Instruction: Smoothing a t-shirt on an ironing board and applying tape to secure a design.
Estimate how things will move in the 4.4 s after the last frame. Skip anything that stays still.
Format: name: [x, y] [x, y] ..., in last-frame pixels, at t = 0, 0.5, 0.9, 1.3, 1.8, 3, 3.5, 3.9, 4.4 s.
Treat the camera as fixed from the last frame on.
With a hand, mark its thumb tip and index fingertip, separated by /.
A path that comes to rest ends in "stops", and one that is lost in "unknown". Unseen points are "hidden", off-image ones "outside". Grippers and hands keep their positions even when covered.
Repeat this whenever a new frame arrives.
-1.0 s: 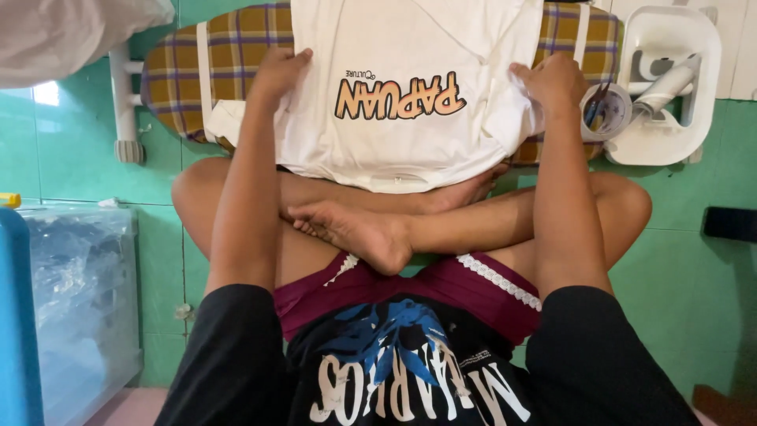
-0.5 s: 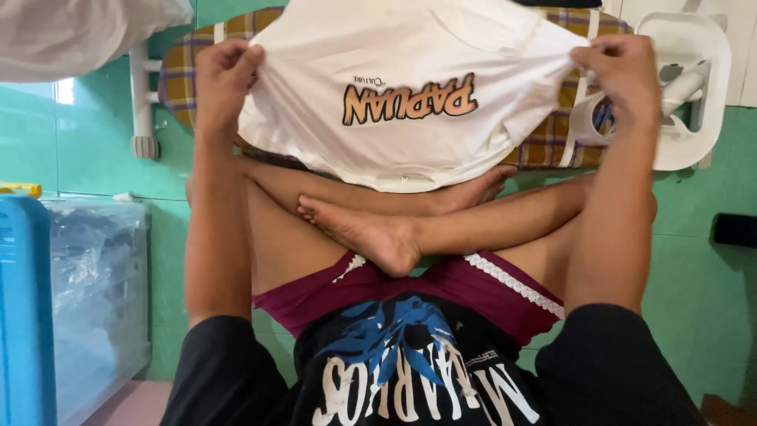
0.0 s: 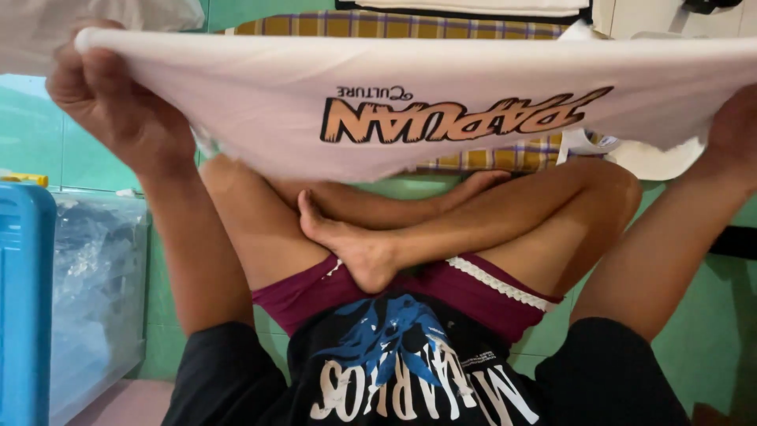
white printed t-shirt: [438, 112] [406, 102] [409, 103] [404, 97] stops
small piece of clear tape: hidden hidden hidden hidden [446, 53] [401, 53] [394, 57] [404, 42] [404, 67]
left hand: [100, 47]/[114, 74] [275, 39]/[276, 42] [272, 47]/[274, 26] [223, 58]/[238, 51] [405, 99]/[410, 62] [388, 49]/[402, 39] [387, 56]/[377, 29] [377, 35]/[363, 22] [371, 56]/[357, 34]
right hand: [717, 27]/[732, 28] [550, 27]/[557, 37] [556, 31]/[561, 44] [592, 15]/[596, 13] [437, 38]/[447, 14] [399, 49]/[404, 31] [395, 48]/[401, 32] [412, 29]/[432, 10] [403, 51]/[414, 4]

